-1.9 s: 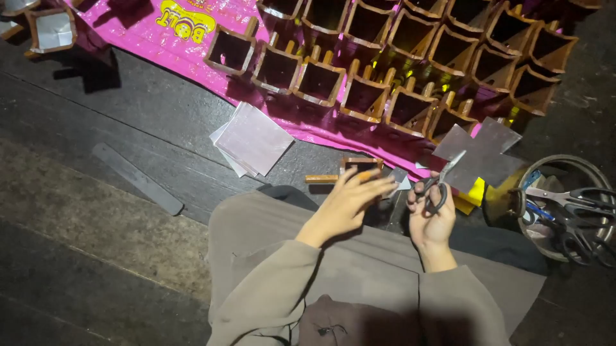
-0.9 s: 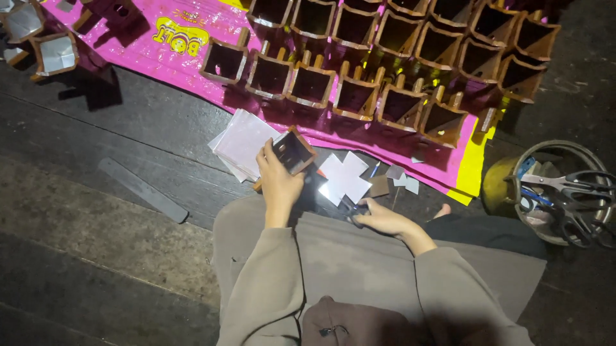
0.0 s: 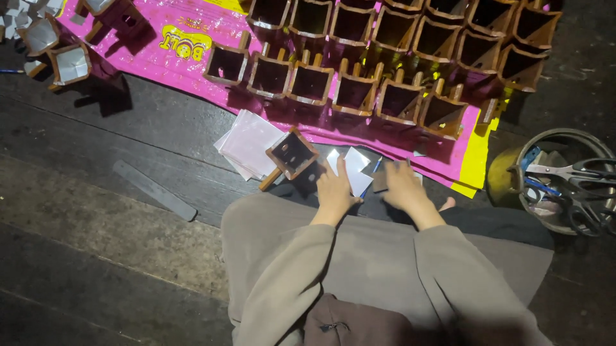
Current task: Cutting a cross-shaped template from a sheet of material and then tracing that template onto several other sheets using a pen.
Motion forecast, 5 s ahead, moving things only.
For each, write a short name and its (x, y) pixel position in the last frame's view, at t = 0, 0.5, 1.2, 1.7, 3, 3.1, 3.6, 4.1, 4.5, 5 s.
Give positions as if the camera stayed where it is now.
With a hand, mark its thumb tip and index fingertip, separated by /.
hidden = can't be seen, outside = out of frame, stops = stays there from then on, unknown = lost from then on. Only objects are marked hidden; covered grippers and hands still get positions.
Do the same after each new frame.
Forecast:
cross-shaped metal sheet: (347, 172) (343, 171) (350, 174) (348, 176) (351, 188) (351, 183) (354, 177) (353, 175) (354, 174) (349, 177)
small brown square block: (380, 181) (388, 166) (349, 174) (348, 177) (351, 186) (349, 181) (352, 178) (351, 174) stops
left hand: (360, 203)/(339, 155) (337, 193)/(327, 155) (361, 210)/(334, 160) (349, 189)/(341, 168) (343, 168)/(341, 168) (336, 165)/(336, 165) (350, 194)/(345, 169) (350, 187)/(346, 166) stops
right hand: (385, 196)/(387, 167) (391, 176)/(393, 157) (363, 171)/(363, 157) (364, 169)/(363, 160) (358, 163)/(360, 155) (366, 164)/(370, 157) (367, 169)/(366, 159) (367, 168)/(366, 160) (367, 169)/(365, 160) (355, 175)/(352, 170)

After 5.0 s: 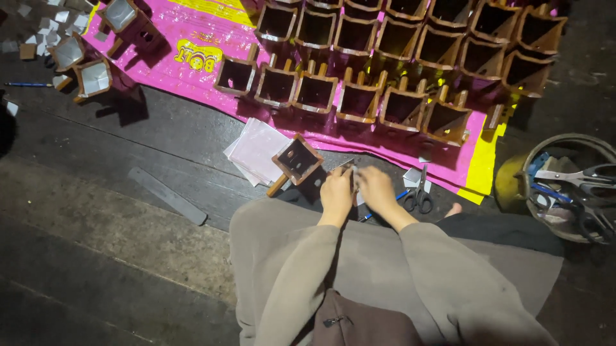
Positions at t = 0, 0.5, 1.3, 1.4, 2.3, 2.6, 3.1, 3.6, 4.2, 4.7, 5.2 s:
left hand: (352, 189)/(351, 171) (346, 176)/(337, 168) (345, 180)/(337, 162) (355, 184)/(350, 166) (356, 194)/(351, 172) (355, 193)/(351, 174) (361, 191)/(353, 173) (358, 180)/(338, 181) (357, 192)/(353, 172) stops
right hand: (359, 179)/(358, 174) (380, 169)/(375, 170) (376, 173)/(376, 161) (375, 173)/(374, 161) (374, 172)/(371, 161) (373, 171)/(369, 164) (370, 169)/(369, 166) (366, 181)/(371, 168) (371, 176)/(371, 166) stops

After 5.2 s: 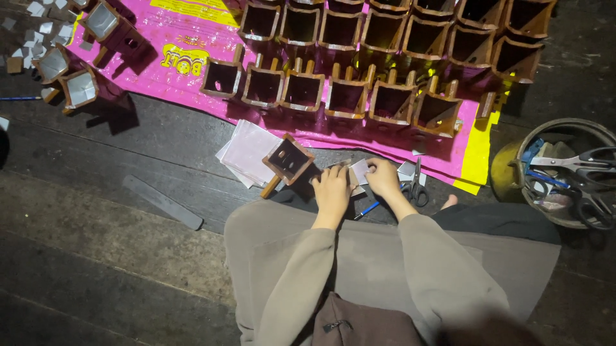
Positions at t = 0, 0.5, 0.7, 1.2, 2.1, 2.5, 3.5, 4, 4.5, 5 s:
cross-shaped metal sheet: (354, 175) (354, 177) (356, 175) (356, 165) (350, 174) (292, 160) (289, 160) (274, 162) (177, 249) (172, 258)
wooden box with peg: (288, 160) (288, 160) (288, 160) (288, 160) (288, 160) (288, 160) (288, 161) (273, 164) (179, 251) (176, 258)
wooden box with peg: (436, 113) (436, 113) (436, 113) (436, 113) (436, 113) (436, 113) (436, 113) (447, 128) (454, 132) (486, 125)
left hand: (352, 189)/(346, 170) (350, 187)/(347, 169) (354, 188)/(347, 168) (351, 177)/(338, 165) (341, 186)/(335, 160) (269, 161)/(265, 161) (286, 174)/(255, 157) (285, 187)/(252, 160) (199, 265)/(157, 259) (202, 271)/(134, 288)
right hand: (367, 173)/(365, 164) (364, 168)/(360, 164) (366, 167)/(362, 162) (371, 167)/(373, 156) (371, 169)/(369, 171) (313, 152)/(313, 153) (331, 151)/(325, 136) (453, 132)/(462, 111) (460, 127)/(474, 129) (492, 131)/(519, 121)

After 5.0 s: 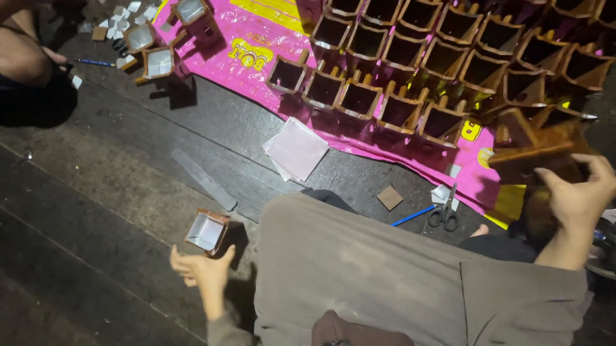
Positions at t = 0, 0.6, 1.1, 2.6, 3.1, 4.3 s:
wooden box with peg: (534, 159) (380, 179) (395, 172) stops
blue pen: (413, 215) (413, 215) (413, 215) (413, 215) (434, 213) (470, 146)
square shiny metal sheet: (297, 149) (297, 149) (303, 141) (316, 153) (335, 152) (389, 169)
left hand: (235, 247)/(173, 249) (318, 177)/(285, 133) (313, 175)/(276, 138) (313, 167)/(288, 150) (297, 146)/(289, 144) (359, 144)/(351, 136)
right hand: (540, 166)/(569, 160) (398, 201)/(389, 188) (436, 177)/(425, 172) (437, 209)/(433, 203) (431, 215)/(428, 205) (442, 172)/(440, 170)

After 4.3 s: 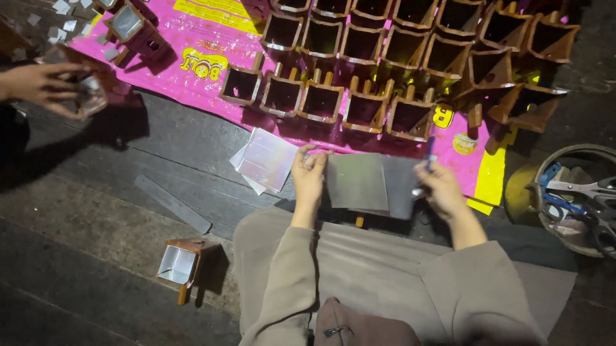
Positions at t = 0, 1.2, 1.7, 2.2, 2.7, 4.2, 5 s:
blue pen: (429, 163) (404, 159) (393, 167) (438, 185) (419, 196) (423, 192) (389, 185)
square shiny metal sheet: (357, 182) (369, 197) (366, 197) stops
square gray-green metal sheet: (402, 187) (446, 169) stops
left hand: (326, 154)/(317, 146) (352, 175)/(346, 164) stops
right hand: (416, 171)/(414, 170) (393, 177)/(396, 175) (390, 180)/(391, 179) (416, 165)/(411, 167) (394, 177)/(393, 172) (397, 180)/(397, 177) (368, 172)/(368, 169)

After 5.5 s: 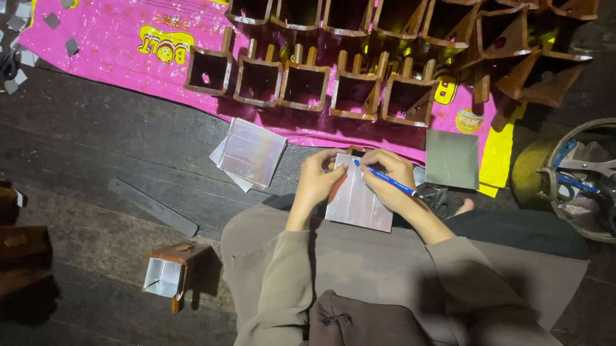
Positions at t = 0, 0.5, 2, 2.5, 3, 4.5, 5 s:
blue pen: (387, 180) (389, 179) (404, 188) (419, 210) (479, 169) (431, 185) (423, 195)
square shiny metal sheet: (360, 193) (361, 193) (360, 193) (368, 191) (376, 173) (371, 204) (369, 206)
left hand: (345, 167)/(341, 154) (345, 167)/(342, 154) (354, 162)/(345, 144) (346, 162)/(342, 151) (335, 176)/(330, 161) (343, 191)/(337, 179) (341, 191)/(336, 178)
right hand: (362, 167)/(362, 166) (364, 167)/(364, 165) (375, 176)/(372, 175) (390, 220)/(397, 208) (435, 151)/(429, 156) (403, 174)/(401, 190) (394, 178)/(395, 170)

